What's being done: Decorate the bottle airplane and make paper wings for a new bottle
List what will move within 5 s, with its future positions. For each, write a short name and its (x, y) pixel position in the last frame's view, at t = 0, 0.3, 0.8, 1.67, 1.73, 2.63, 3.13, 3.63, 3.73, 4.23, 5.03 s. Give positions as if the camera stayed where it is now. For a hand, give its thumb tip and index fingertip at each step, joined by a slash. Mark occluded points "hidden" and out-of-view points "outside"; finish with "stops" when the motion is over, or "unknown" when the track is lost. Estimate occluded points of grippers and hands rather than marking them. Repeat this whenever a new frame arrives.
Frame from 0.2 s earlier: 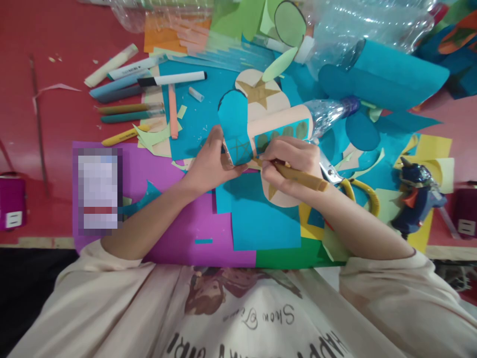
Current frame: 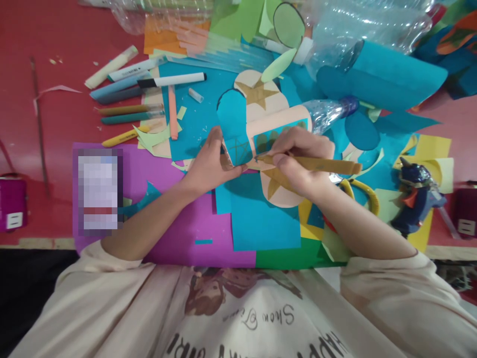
gold marker pen: (310, 163) (290, 171) (268, 168) (280, 173) (283, 173) (308, 163) (286, 171) (302, 167) (305, 163) (288, 167) (290, 167)
right hand: (272, 155)/(274, 167) (256, 162)/(257, 166) (240, 167)/(239, 162) (251, 163)/(253, 170) (253, 162)/(254, 171) (266, 154)/(273, 165) (255, 163)/(257, 169) (263, 157)/(273, 169) (263, 154)/(269, 164) (255, 160)/(254, 165) (257, 158)/(257, 165)

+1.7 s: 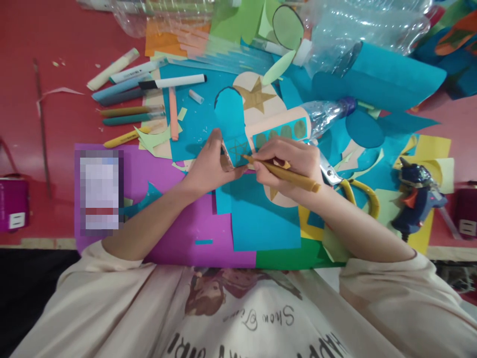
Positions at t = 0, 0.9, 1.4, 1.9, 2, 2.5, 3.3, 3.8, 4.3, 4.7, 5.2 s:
gold marker pen: (282, 173) (308, 163) (286, 171) (301, 167) (305, 163) (287, 168) (290, 167) (292, 167) (292, 165) (296, 167) (299, 163)
left hand: (245, 169)/(229, 147) (249, 171)/(224, 150) (246, 169)/(220, 151) (244, 170)/(224, 150) (245, 170)/(224, 150) (245, 170)/(220, 151) (244, 170)/(222, 151) stops
right hand: (252, 163)/(254, 171) (266, 155)/(272, 165) (255, 163)/(257, 170) (263, 157)/(272, 169) (263, 155)/(269, 165) (255, 161)/(254, 165) (257, 158)/(257, 165) (257, 158)/(260, 167) (258, 156)/(263, 165) (259, 158)/(267, 168) (259, 157)/(261, 161)

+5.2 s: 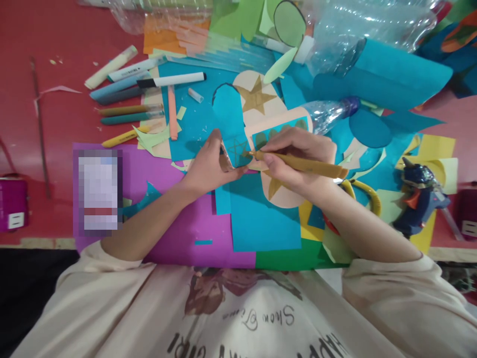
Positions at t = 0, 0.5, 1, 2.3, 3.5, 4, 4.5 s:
gold marker pen: (300, 164) (277, 170) (270, 170) (278, 168) (288, 168) (281, 166) (284, 164)
right hand: (259, 158)/(261, 162) (246, 168)/(243, 165) (243, 171)/(237, 165) (247, 165)/(243, 163) (252, 162)/(249, 164) (251, 163)/(248, 163) (252, 159)/(248, 159)

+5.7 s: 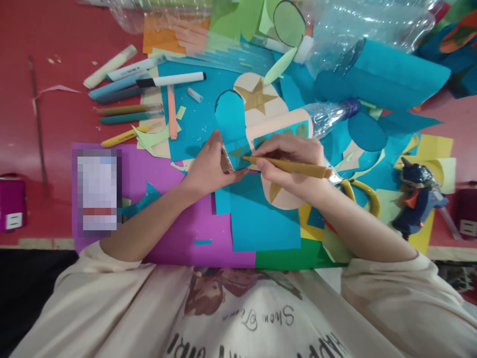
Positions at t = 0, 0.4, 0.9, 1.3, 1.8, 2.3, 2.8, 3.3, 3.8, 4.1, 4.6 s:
gold marker pen: (288, 166) (289, 164) (290, 163) (290, 164) (297, 161) (295, 160) (293, 161) (294, 162) (293, 162) (303, 157) (283, 164)
right hand: (253, 162)/(251, 164) (255, 158)/(253, 161) (255, 157)/(255, 161) (254, 158)/(254, 166) (261, 150)/(262, 158) (259, 152)/(260, 158) (258, 154)/(257, 159) (259, 154)/(259, 157) (259, 152)/(260, 159) (266, 146)/(266, 152) (250, 159)/(247, 159)

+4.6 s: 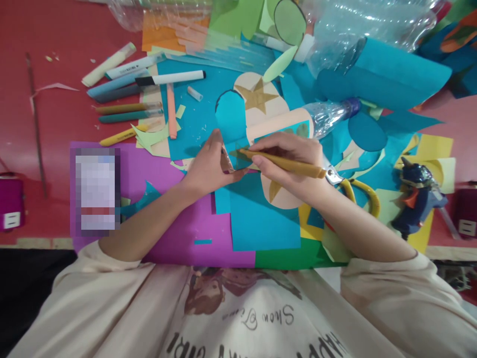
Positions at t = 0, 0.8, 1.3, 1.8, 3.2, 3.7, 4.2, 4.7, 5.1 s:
gold marker pen: (283, 163) (280, 158) (280, 159) (284, 161) (283, 171) (282, 174) (280, 177) (279, 178) (278, 172)
left hand: (252, 172)/(231, 142) (254, 171)/(231, 144) (250, 173)/(232, 142) (245, 173)/(230, 145) (244, 171)/(221, 151) (242, 171)/(221, 150) (244, 171)/(222, 152) (240, 171)/(221, 152) (246, 171)/(222, 151)
right hand: (250, 159)/(247, 158) (249, 156)/(245, 152) (252, 155)/(246, 154) (253, 155)/(251, 157) (250, 165)/(249, 168) (252, 165)/(252, 171) (250, 169)/(250, 176) (251, 168)/(250, 176) (249, 166)/(246, 171)

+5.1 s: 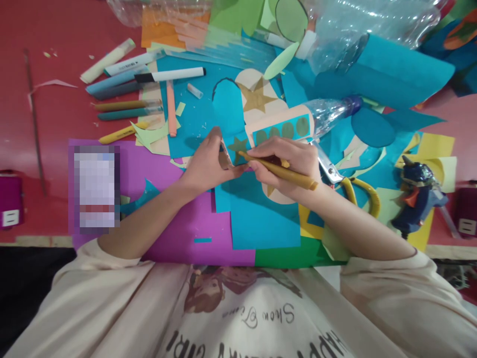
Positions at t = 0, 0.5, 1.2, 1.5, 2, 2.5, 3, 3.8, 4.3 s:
bottle airplane with paper wings: (277, 126) (277, 126) (277, 126) (277, 126) (278, 125) (279, 123) (278, 124) (264, 116) (249, 140)
gold marker pen: (279, 170) (287, 166) (286, 166) (286, 164) (305, 156) (308, 154) (295, 159) (308, 175) (324, 169)
left hand: (246, 169)/(222, 149) (247, 170)/(221, 148) (245, 169)/(223, 148) (245, 171)/(223, 147) (249, 170)/(225, 148) (247, 169)/(223, 148) (248, 169)/(225, 145) (250, 161)/(218, 116) (273, 212)/(293, 180)
right hand: (250, 164)/(247, 168) (254, 157)/(253, 163) (251, 161)/(252, 167) (253, 157)/(250, 161) (263, 146)/(262, 155) (271, 140)/(266, 149) (260, 149)/(259, 157) (271, 183)/(283, 146) (282, 177)/(315, 127)

